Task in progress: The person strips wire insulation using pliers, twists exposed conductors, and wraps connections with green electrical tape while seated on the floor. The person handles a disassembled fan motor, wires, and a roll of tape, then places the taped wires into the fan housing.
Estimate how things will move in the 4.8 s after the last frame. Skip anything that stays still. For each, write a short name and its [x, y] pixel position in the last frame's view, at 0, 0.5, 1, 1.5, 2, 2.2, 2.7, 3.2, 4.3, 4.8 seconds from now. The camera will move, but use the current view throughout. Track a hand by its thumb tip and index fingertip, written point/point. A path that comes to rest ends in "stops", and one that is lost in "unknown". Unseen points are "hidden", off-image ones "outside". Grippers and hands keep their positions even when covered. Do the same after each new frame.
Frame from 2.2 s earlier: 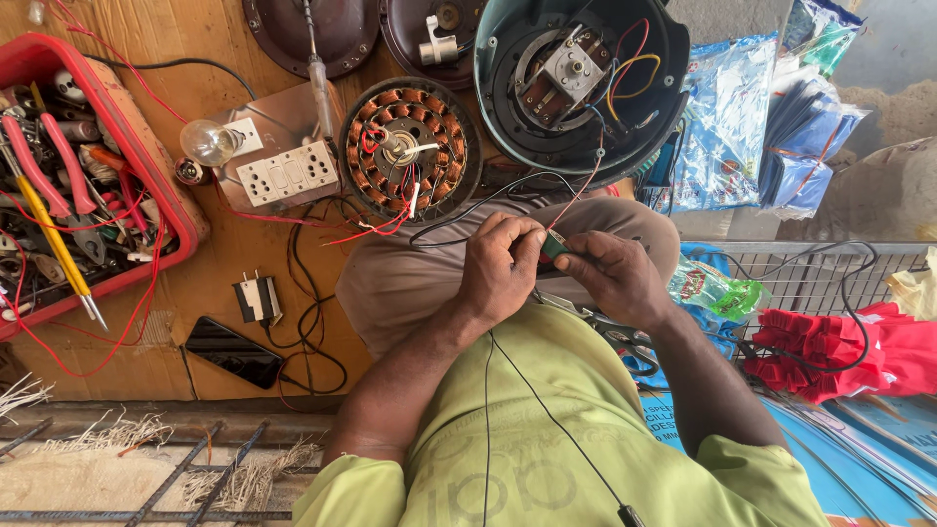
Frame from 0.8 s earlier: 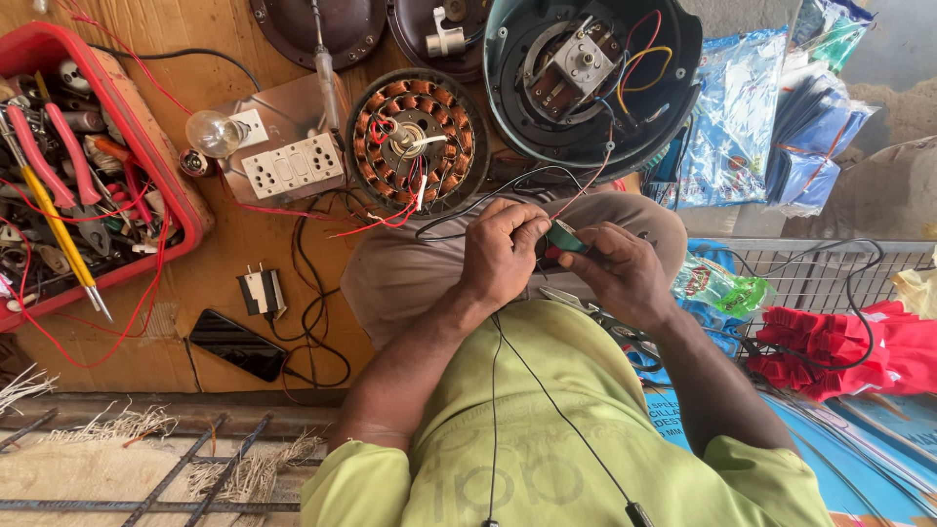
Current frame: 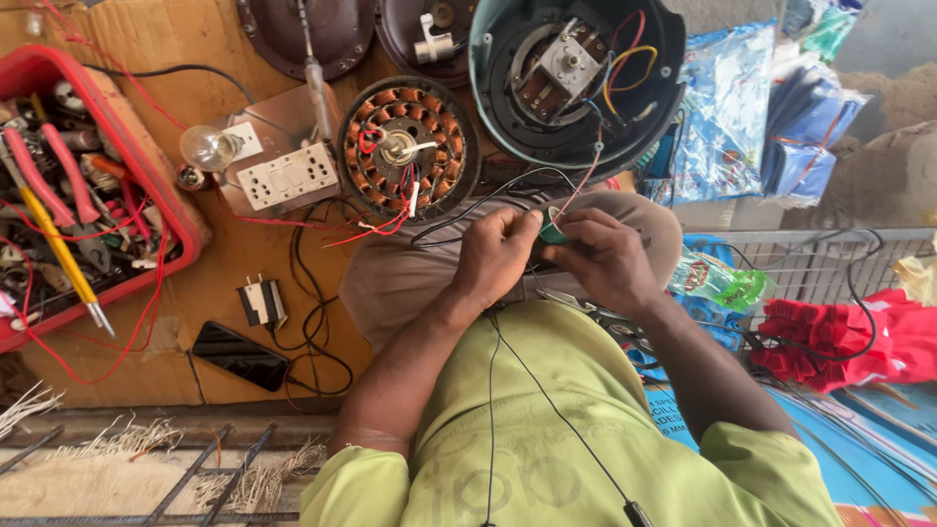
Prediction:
green electrical tape roll: [552, 228] [560, 236] [553, 220] [561, 227] [550, 219] [558, 221] [565, 197] [563, 216] [571, 213] [549, 180]
red and white spliced wire: [575, 192] [566, 194] [572, 179] [569, 183] [571, 178] [574, 177] [586, 157] [570, 179] [573, 176] [579, 169]
left hand: [538, 215]/[532, 234] [534, 223]/[535, 208] [531, 210]/[534, 236] [531, 218]/[538, 206] [533, 205]/[536, 230] [537, 212]/[535, 219] [551, 229]/[538, 221] [534, 215]/[536, 210] [545, 218]/[543, 203] [548, 204]/[549, 225]
right hand: [551, 255]/[559, 234] [564, 258]/[563, 239] [559, 241]/[570, 202] [564, 248]/[578, 218] [568, 233]/[585, 194] [558, 242]/[571, 206] [615, 194]/[614, 171] [564, 234]/[579, 203] [574, 227]/[592, 208] [606, 198]/[617, 173]

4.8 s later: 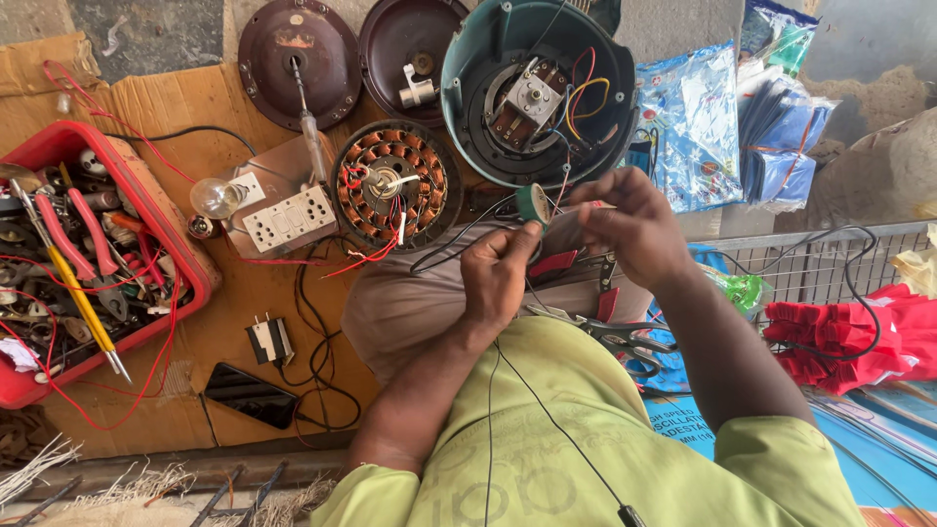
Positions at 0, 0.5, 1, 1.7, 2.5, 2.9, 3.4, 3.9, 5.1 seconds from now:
green electrical tape roll: [533, 203] [540, 223] [555, 232] [523, 212] [542, 240] [513, 223] [540, 247] [518, 230] [540, 254]
red and white spliced wire: [561, 192] [556, 192] [555, 200] [558, 174] [551, 210] [547, 208] [547, 216] [542, 220] [542, 225]
left hand: [534, 226]/[537, 246] [519, 213]/[527, 234] [527, 231]/[525, 222] [528, 209]/[534, 238] [523, 231]/[526, 214] [512, 230]/[519, 225] [524, 241]/[530, 219] [514, 237]/[520, 237] [517, 242]/[518, 224]
right hand: [588, 217]/[596, 192] [543, 246]/[561, 213] [559, 248]/[560, 229] [552, 224]/[534, 195] [556, 220]/[546, 214] [555, 216]/[540, 211] [559, 222]/[542, 218] [556, 227]/[537, 220] [560, 235]/[541, 227]

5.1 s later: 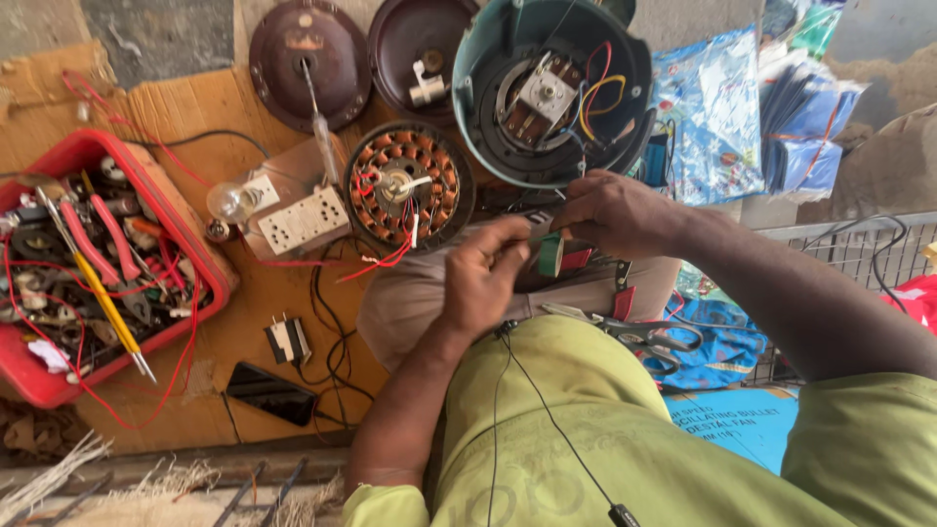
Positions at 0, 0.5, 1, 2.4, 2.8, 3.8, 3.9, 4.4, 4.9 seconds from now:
green electrical tape roll: [549, 255] [519, 247] [561, 270] [544, 256] [570, 262] [566, 281] [563, 280] [588, 278] [615, 275]
left hand: [526, 243]/[527, 226] [521, 254]/[526, 255] [544, 264]/[548, 245] [529, 253]/[526, 252] [559, 254]/[557, 248] [544, 248]/[551, 248] [541, 248]/[546, 245] [542, 237]/[547, 242] [547, 271]/[547, 278]
right hand: [569, 235]/[550, 227] [566, 246]/[542, 233] [567, 243]/[555, 240] [563, 253]/[544, 248] [564, 249]/[556, 242] [547, 263]/[543, 251] [545, 259]/[541, 251] [554, 270]/[559, 264] [624, 296]/[633, 279]

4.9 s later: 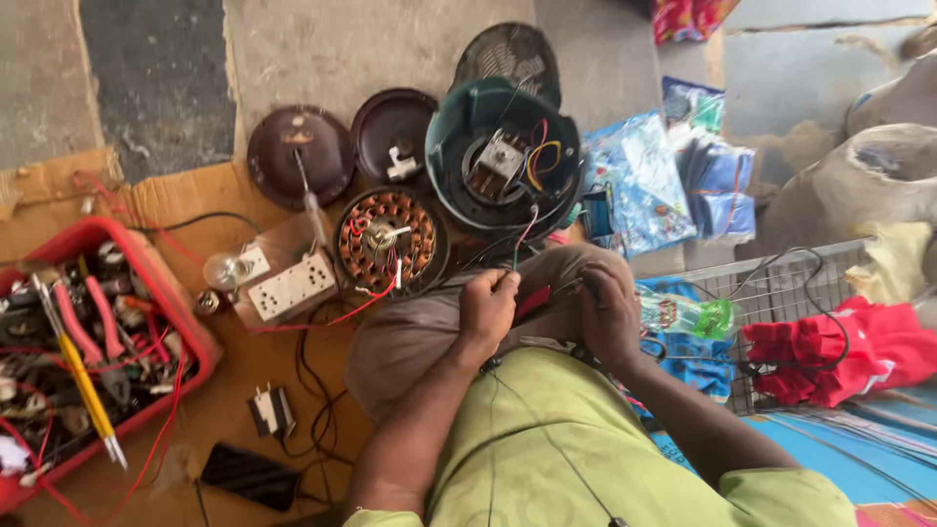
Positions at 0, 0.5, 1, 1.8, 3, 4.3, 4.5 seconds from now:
green electrical tape roll: [575, 268] [603, 262] hidden hidden [609, 277] stops
round black vented base cover: [507, 60] [507, 60] [507, 60] [507, 60] [507, 60] [547, 38] [526, 88]
red and white spliced wire: [518, 246] [517, 216] [521, 190] [501, 209] [485, 185] [509, 163] [514, 162]
thin black wire: [483, 252] [483, 252] [483, 252] [520, 242] hidden hidden hidden
left hand: [518, 276]/[520, 284] [512, 258]/[509, 260] [504, 261]/[507, 259] [491, 248]/[497, 253] [494, 261]/[501, 250] [508, 145]/[514, 142] [488, 171]/[491, 159]
right hand: [586, 285]/[591, 268] [570, 264]/[577, 229] [518, 254]/[501, 248] [536, 248]/[532, 240] [578, 67]/[577, 54] [635, 69]/[637, 37] [621, 118]/[611, 70]

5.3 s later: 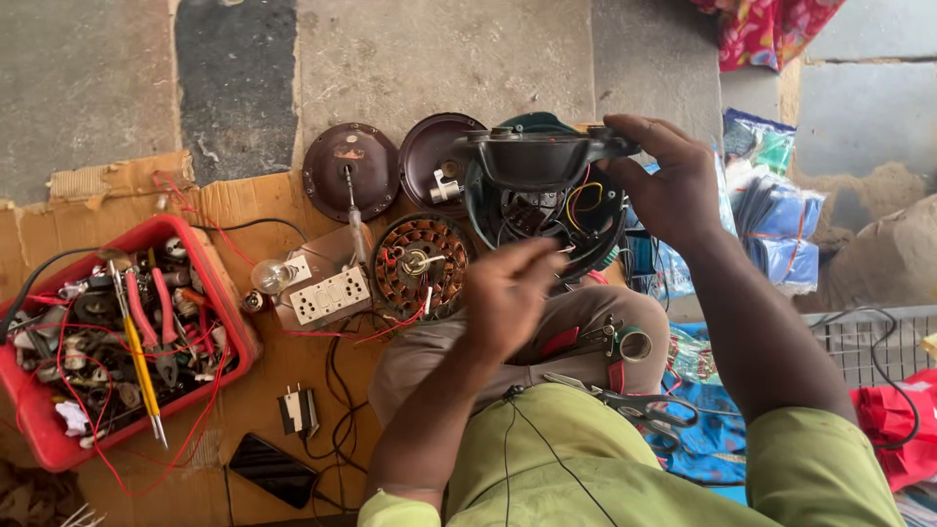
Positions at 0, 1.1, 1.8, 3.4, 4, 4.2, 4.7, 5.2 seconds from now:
round black vented base cover: [542, 152] [545, 173] stops
red-handled wire stripper pliers: [600, 337] [600, 337] [600, 337] [600, 337] [678, 323] [657, 327] [631, 308] [621, 302]
thin black wire: [524, 228] [510, 294] [554, 269] [531, 270] [546, 257] [557, 254] [610, 268] [610, 268]
left hand: [560, 257]/[554, 234] [494, 307]/[492, 296] [547, 279]/[550, 271] [533, 291]/[535, 282] [552, 278]/[551, 266] [582, 271]/[583, 259] [606, 275]/[607, 265] [606, 275]/[608, 267]
right hand: [610, 170]/[614, 124] [606, 221]/[601, 176] [631, 363]/[643, 354] [636, 358]/[638, 348] [706, 344]/[704, 327] [657, 343]/[659, 308] [625, 323]/[634, 282] [615, 330]/[631, 271]

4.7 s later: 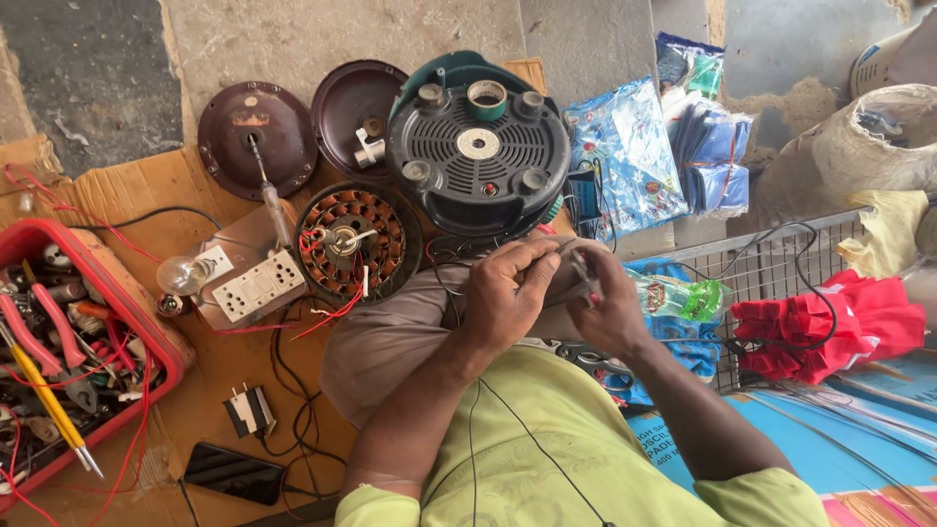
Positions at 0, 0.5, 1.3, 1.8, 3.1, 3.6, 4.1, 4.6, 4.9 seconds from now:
red-handled wire stripper pliers: [584, 275] [574, 272] [574, 273] [569, 275] [582, 275] [629, 280] [586, 359] stops
red and white spliced wire: hidden hidden hidden hidden hidden hidden hidden [454, 250] [473, 253]
thin black wire: [558, 247] [558, 246] [559, 250] [559, 245] [567, 251] [539, 256] [515, 261] [527, 280] [514, 286]
left hand: [554, 256]/[555, 244] [554, 254]/[556, 244] [559, 258]/[560, 248] [553, 250]/[561, 250] [574, 269]/[571, 246] [576, 268]/[548, 262] [546, 310]/[548, 290] [443, 244]/[435, 224] [494, 315]/[500, 304]
right hand: [579, 294]/[584, 250] [569, 303]/[581, 241] [582, 292]/[577, 251] [560, 330]/[531, 284] [589, 298]/[584, 251] [603, 289]/[631, 247] [559, 318]/[550, 291] [566, 313]/[558, 311] [543, 320]/[538, 322]

